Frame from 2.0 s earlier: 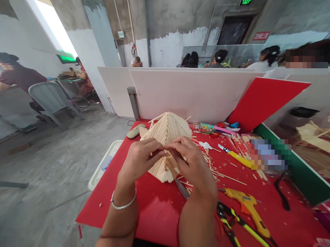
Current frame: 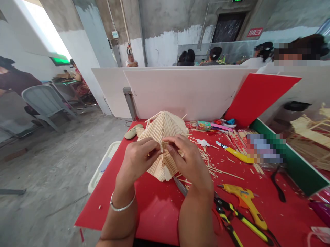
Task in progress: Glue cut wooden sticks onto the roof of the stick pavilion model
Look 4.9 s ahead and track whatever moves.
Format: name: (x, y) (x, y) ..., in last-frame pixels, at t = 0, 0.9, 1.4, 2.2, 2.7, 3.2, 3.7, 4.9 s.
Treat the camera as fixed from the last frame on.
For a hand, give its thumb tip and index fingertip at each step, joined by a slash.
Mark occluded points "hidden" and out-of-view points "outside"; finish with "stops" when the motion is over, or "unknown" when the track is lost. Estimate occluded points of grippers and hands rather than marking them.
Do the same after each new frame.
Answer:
right hand: (168, 145)/(162, 141) (168, 145)/(161, 142) (168, 145)/(162, 142) (167, 145)/(161, 144) (167, 145)/(161, 144) (167, 145)/(161, 144) (167, 145)/(161, 144) (161, 149)/(160, 142)

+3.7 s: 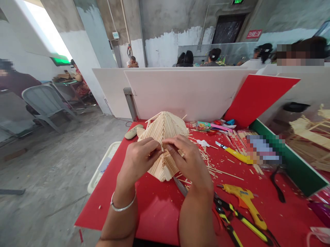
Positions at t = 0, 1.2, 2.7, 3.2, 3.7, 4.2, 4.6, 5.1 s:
right hand: (168, 145)/(161, 144) (162, 149)/(161, 142) (167, 145)/(161, 142) stops

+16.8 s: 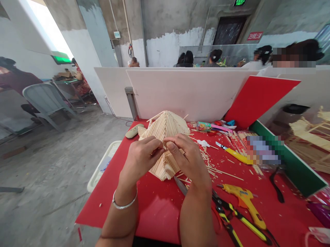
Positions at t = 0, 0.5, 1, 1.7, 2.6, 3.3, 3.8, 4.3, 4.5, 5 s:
wooden stick pavilion model: (166, 141) (166, 141) (166, 141) (166, 141) (166, 141) (166, 141) (166, 141) (165, 143) (164, 143) (159, 145)
left hand: (163, 147)/(159, 152) (164, 147)/(159, 153) (164, 147)/(158, 153) (163, 148)/(158, 153) (159, 156)/(155, 160) (156, 181)/(153, 186) (133, 168)/(132, 159) (150, 163)/(147, 152) (150, 166)/(148, 156) (156, 184)/(151, 170)
right hand: (168, 143)/(162, 142) (167, 143)/(162, 142) (167, 143)/(162, 142) (167, 144)/(162, 142) (229, 146)/(205, 150) outside/(256, 239) (201, 202)/(191, 195) (171, 185)/(172, 167) (174, 182)/(171, 167) (187, 169)/(180, 154)

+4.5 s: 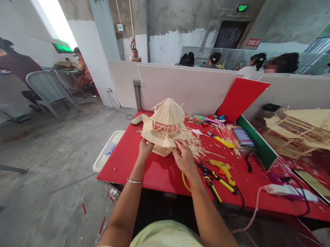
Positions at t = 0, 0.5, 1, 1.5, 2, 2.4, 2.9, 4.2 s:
wooden stick pavilion model: (166, 128) (162, 129) (161, 130) (160, 132) (159, 132) (159, 131) (161, 129) (160, 132)
left hand: (156, 142)/(153, 135) (161, 153)/(157, 144) (161, 155)/(156, 144) (177, 163)/(165, 150) (181, 169)/(168, 155) (175, 162)/(168, 153) (177, 159)/(172, 153) (170, 167)/(171, 168)
right hand: (175, 148)/(173, 140) (184, 143)/(179, 133) (179, 151)/(185, 139) (183, 142)/(182, 131) (182, 150)/(180, 143) (173, 155)/(172, 151) (174, 155)/(172, 151) (176, 158)/(172, 156)

